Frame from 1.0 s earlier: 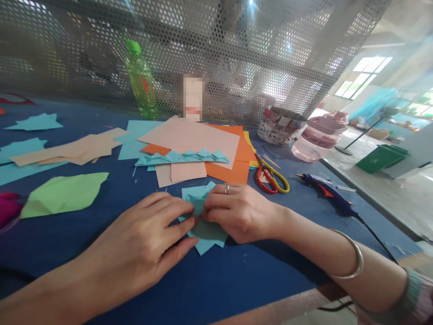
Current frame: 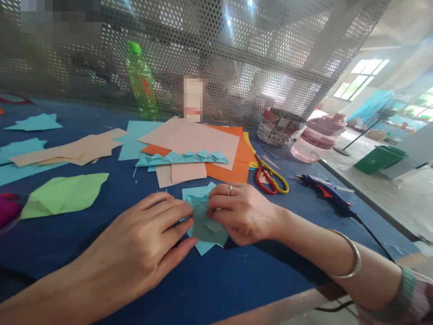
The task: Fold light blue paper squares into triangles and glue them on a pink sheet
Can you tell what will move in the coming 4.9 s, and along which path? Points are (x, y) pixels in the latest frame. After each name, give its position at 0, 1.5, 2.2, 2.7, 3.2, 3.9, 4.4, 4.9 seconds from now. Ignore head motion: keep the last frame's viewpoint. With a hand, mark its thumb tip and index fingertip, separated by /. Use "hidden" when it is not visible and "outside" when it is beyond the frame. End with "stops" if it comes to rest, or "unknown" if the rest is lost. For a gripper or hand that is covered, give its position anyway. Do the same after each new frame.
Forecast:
left hand: (197, 232)/(198, 229) (194, 233)/(202, 218) (192, 232)/(200, 229) stops
right hand: (218, 217)/(216, 225) (208, 210)/(203, 216) (209, 210)/(203, 217) (212, 211)/(204, 218) (211, 215)/(208, 222) (209, 217)/(209, 223) (222, 209)/(206, 216) (219, 216)/(217, 226)

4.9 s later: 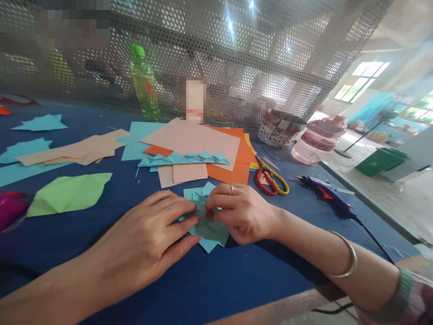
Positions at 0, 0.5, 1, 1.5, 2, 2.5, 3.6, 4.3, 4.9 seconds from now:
left hand: (197, 232)/(201, 226) (197, 234)/(203, 225) (197, 235)/(205, 224) (198, 234)/(204, 226) (197, 234)/(204, 223) (193, 231)/(202, 215) (193, 231)/(200, 230) (191, 233)/(199, 228) (194, 237)/(202, 225)
right hand: (220, 216)/(218, 226) (222, 216)/(222, 229) (222, 215)/(222, 227) (221, 218)/(220, 226) (226, 200)/(201, 202) (214, 207)/(209, 212) (212, 212)/(205, 219) (216, 212)/(209, 225) (216, 212)/(209, 223)

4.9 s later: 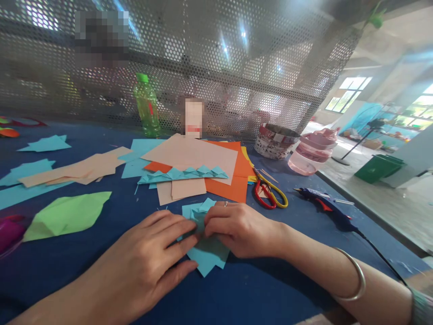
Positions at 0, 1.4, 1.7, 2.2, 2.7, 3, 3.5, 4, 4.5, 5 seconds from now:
left hand: (193, 258)/(201, 244) (198, 252)/(201, 243) (198, 252)/(203, 246) (191, 253)/(200, 240) (191, 254)/(201, 241) (191, 253)/(201, 238) (190, 254)/(203, 243) (191, 264)/(208, 249) (195, 270)/(206, 258) (189, 220)/(189, 219)
right hand: (216, 229)/(208, 242) (221, 233)/(219, 246) (221, 232)/(215, 245) (225, 220)/(212, 227) (218, 228)/(205, 236) (224, 230)/(203, 234) (221, 229)/(207, 240) (228, 228)/(214, 246) (227, 209)/(211, 218) (209, 222)/(212, 217)

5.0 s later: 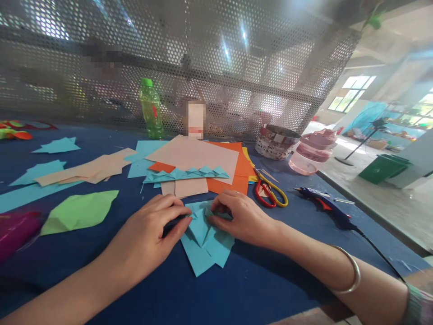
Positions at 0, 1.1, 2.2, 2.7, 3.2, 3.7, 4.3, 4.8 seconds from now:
light blue folded paper: (200, 225) (204, 234) (205, 227) (202, 229) (201, 233) (200, 228) stops
left hand: (192, 217)/(192, 216) (198, 232)/(192, 223) (191, 219)/(188, 219) (183, 222)/(190, 230) (187, 232)/(187, 247) (191, 223)/(183, 237) (188, 224)/(182, 228) (193, 225)/(186, 226)
right hand: (211, 219)/(214, 214) (207, 220)/(206, 225) (214, 206)/(205, 210) (212, 218)/(207, 223) (214, 233)/(215, 240) (203, 227)/(215, 231) (204, 227)/(210, 220) (206, 229)/(209, 220)

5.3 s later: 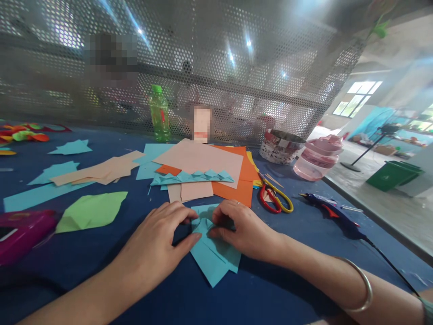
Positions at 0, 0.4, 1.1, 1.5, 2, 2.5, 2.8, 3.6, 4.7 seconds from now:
left hand: (199, 230)/(196, 224) (197, 227)/(192, 236) (196, 226)/(193, 231) (196, 225)/(191, 233) (199, 225)/(193, 233) (198, 228)/(189, 240) (202, 230)/(189, 245) (194, 225)/(174, 243) (193, 223)/(190, 226)
right hand: (212, 234)/(216, 227) (212, 234)/(214, 230) (214, 229)/(213, 227) (213, 231)/(213, 228) (212, 226)/(212, 229) (208, 227)/(212, 230) (206, 239)/(212, 243) (213, 227)/(213, 233) (216, 228)/(211, 235)

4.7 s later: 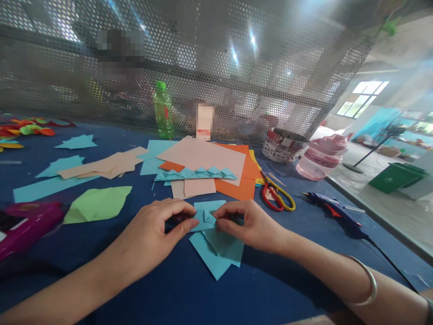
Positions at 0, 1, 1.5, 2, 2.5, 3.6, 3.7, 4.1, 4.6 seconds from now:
light blue folded paper: (206, 222) (204, 232) (203, 233) (203, 232) (204, 232) (205, 235) stops
left hand: (197, 218)/(193, 221) (196, 232)/(200, 226) (195, 231)/(200, 225) (193, 232)/(193, 231) (194, 231)/(196, 229) (197, 227)/(201, 233) (197, 227)/(201, 233) (192, 229)/(198, 239) (192, 234)/(196, 252)
right hand: (218, 224)/(214, 230) (214, 235)/(211, 232) (213, 236)/(209, 231) (214, 236)/(212, 232) (213, 236)/(213, 233) (214, 230)/(210, 234) (214, 229)/(210, 234) (214, 229)/(210, 237) (217, 230)/(212, 243)

